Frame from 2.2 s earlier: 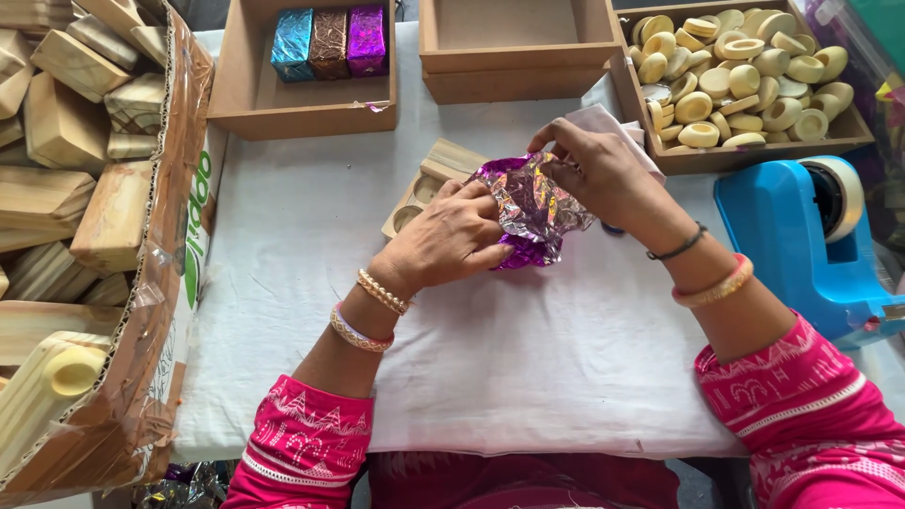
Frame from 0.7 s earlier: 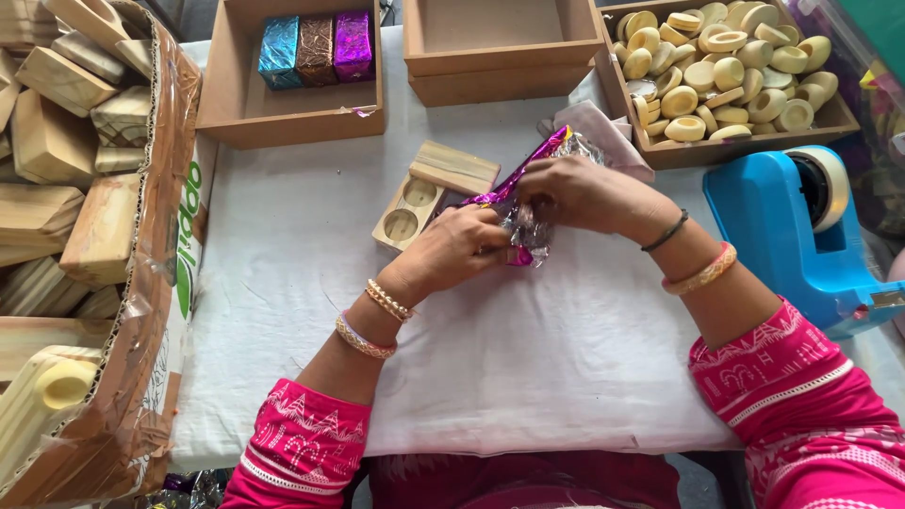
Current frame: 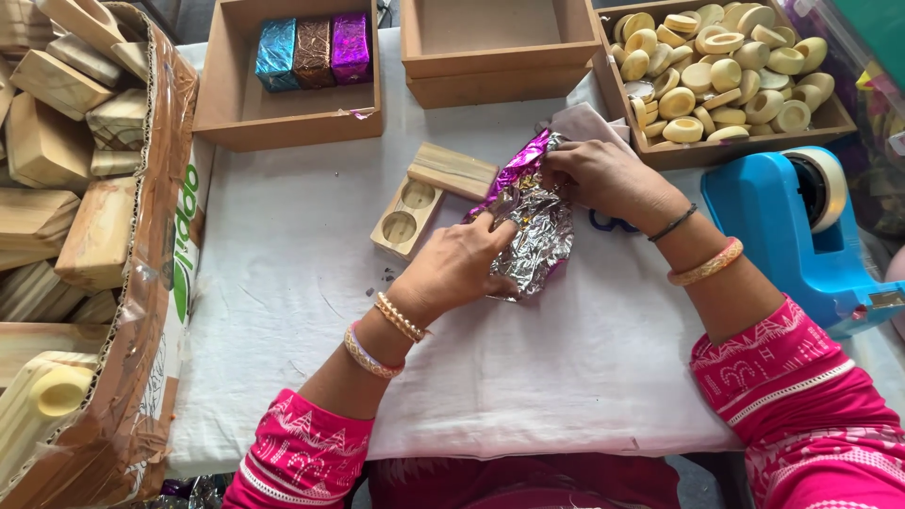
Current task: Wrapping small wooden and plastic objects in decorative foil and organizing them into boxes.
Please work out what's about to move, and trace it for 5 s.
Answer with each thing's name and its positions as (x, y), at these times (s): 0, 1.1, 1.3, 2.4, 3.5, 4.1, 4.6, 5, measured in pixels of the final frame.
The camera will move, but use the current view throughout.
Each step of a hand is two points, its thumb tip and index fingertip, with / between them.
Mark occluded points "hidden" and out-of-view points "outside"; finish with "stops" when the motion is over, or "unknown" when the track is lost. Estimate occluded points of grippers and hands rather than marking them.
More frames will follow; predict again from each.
purple and silver foil sheet: (529, 226) (513, 244) (514, 244) (516, 248) (507, 253) (490, 262) stops
left hand: (520, 294)/(504, 240) (555, 286)/(539, 226) (549, 286)/(537, 217) (552, 290)/(529, 218) (525, 226)/(514, 188) (514, 171)/(508, 173) stops
right hand: (554, 187)/(552, 177) (551, 184)/(546, 172) (565, 227)/(549, 197) (549, 201)/(543, 192) (530, 165)/(532, 157) (535, 182)/(533, 173) (537, 198)/(533, 192) (539, 196)/(535, 190)

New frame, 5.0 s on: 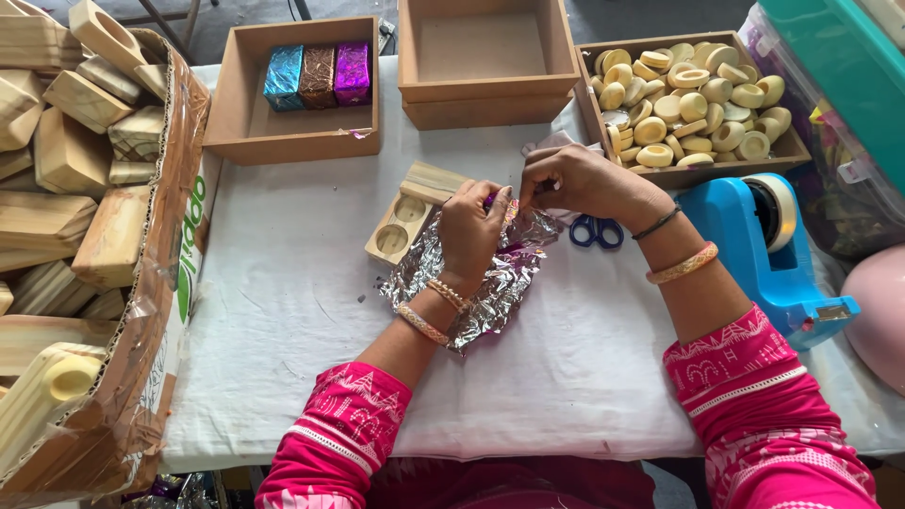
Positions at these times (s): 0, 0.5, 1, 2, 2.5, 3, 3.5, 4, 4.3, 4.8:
purple and silver foil sheet: (478, 276) (488, 271) (485, 276) (483, 258) (474, 247) (509, 239) (510, 247) (511, 244) (509, 239) (482, 249)
wooden two-hole box with swivel lid: (412, 209) (412, 209) (412, 209) (412, 209) (412, 209) (412, 209) (412, 209) (412, 209) (412, 209) (431, 189)
left hand: (508, 188)/(500, 193) (493, 182)/(487, 186) (493, 188)/(489, 166) (506, 185)/(507, 179) (512, 195)/(515, 188) (519, 233)/(516, 209) (537, 256)/(515, 206) (540, 248)/(506, 195) (541, 244)/(510, 190) (449, 223)/(441, 164)
right hand: (528, 213)/(524, 207) (562, 130)/(546, 146) (515, 197)/(511, 188) (519, 184)/(514, 189) (516, 184)/(508, 195) (529, 182)/(516, 172) (540, 156)/(537, 152) (530, 209)/(529, 191) (525, 201)/(523, 184) (488, 242)/(493, 197)

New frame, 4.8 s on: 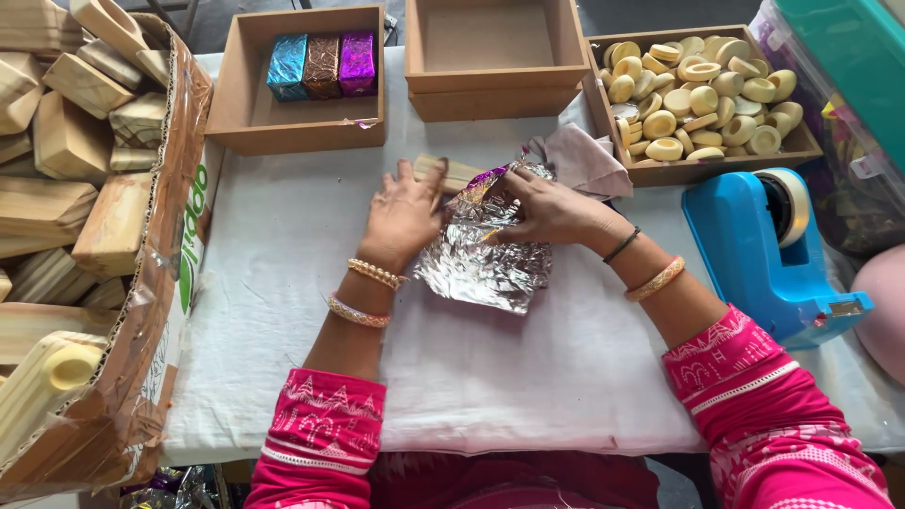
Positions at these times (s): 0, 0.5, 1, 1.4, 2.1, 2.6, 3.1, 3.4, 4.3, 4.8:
purple and silver foil sheet: (485, 243) (494, 234) (525, 223) (526, 189) (532, 157) (527, 165) (527, 165) (527, 165) (527, 165) (515, 187)
wooden two-hole box with swivel lid: (436, 181) (452, 141) (492, 179) (489, 179) (479, 181) (490, 207) (503, 219) (504, 220) (501, 210) (503, 204)
pale pink cloth: (584, 161) (584, 161) (581, 174) (561, 117) (452, 155) (439, 170) (452, 168) (477, 177) (616, 194) (661, 207)
left hand: (452, 217)/(446, 157) (435, 140)/(432, 108) (470, 167)/(490, 149) (468, 166)/(488, 154) (466, 175)/(485, 160) (484, 180)/(486, 167) (474, 180)/(469, 159) (490, 183)/(492, 166) (485, 178)/(489, 156) (497, 179)/(499, 152)
right hand: (492, 237)/(497, 191) (489, 251)/(480, 186) (581, 165)/(575, 155) (568, 118)/(558, 88) (482, 200)/(485, 146) (509, 195)/(493, 168) (491, 226)/(486, 209) (507, 187)/(506, 194) (635, 206)/(643, 199) (531, 209)/(541, 158)

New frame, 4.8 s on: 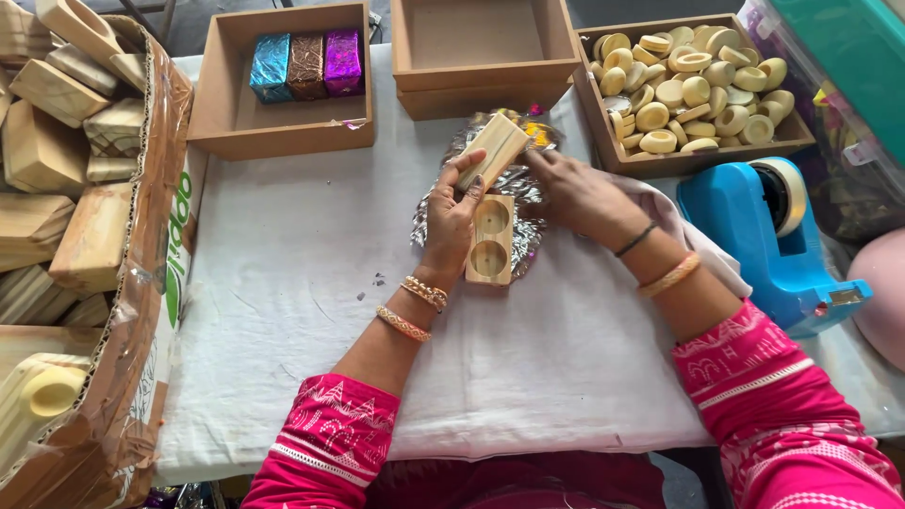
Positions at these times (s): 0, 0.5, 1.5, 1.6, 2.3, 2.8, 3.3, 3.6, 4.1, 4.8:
pale pink cloth: (676, 229) (676, 229) (676, 229) (676, 229) (617, 212) (560, 222) (596, 231) (585, 223) stops
small round wooden cup: hidden hidden (558, 120) (511, 158) (505, 185) (490, 180) (487, 215) stops
left hand: (483, 179)/(484, 152) (488, 203)/(467, 150) (488, 170)/(492, 144) (497, 174)/(510, 141) (516, 202)/(512, 163) (501, 198)/(497, 160) (478, 207)/(491, 196) (475, 193)/(482, 185) (484, 192)/(494, 183) (480, 187)/(487, 178)
right hand: (519, 209)/(526, 157) (638, 117)/(656, 114) (557, 130)/(568, 100) (515, 173)/(522, 133) (567, 153)/(581, 151) (519, 172)/(518, 166) (599, 196)/(607, 194) (647, 107)/(652, 107) (610, 118)/(611, 113) (670, 136)/(667, 121)

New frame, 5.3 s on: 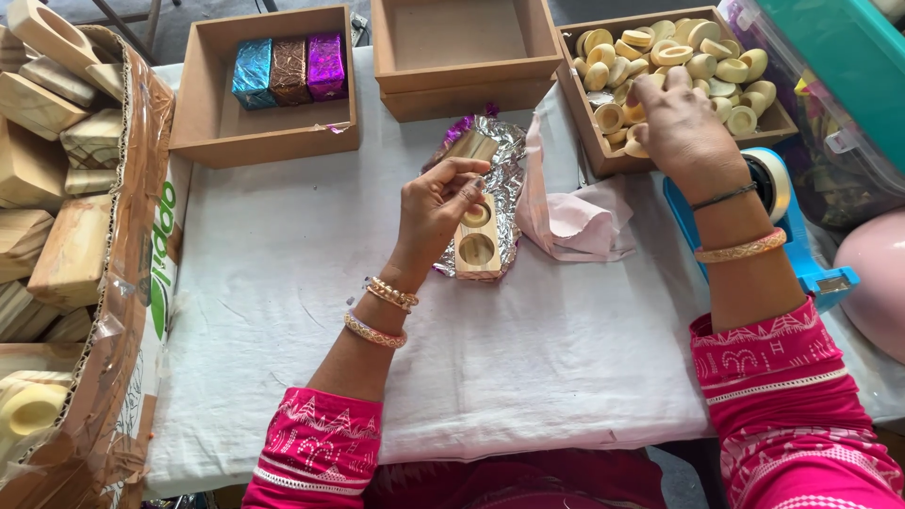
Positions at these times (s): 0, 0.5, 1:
small round wooden cup: hidden (607, 112) (487, 183)
left hand: (480, 180)/(488, 166) (503, 201)/(511, 183) (496, 198)/(496, 157)
right hand: (646, 122)/(637, 94) (599, 110)/(610, 98) (532, 184)/(534, 155)

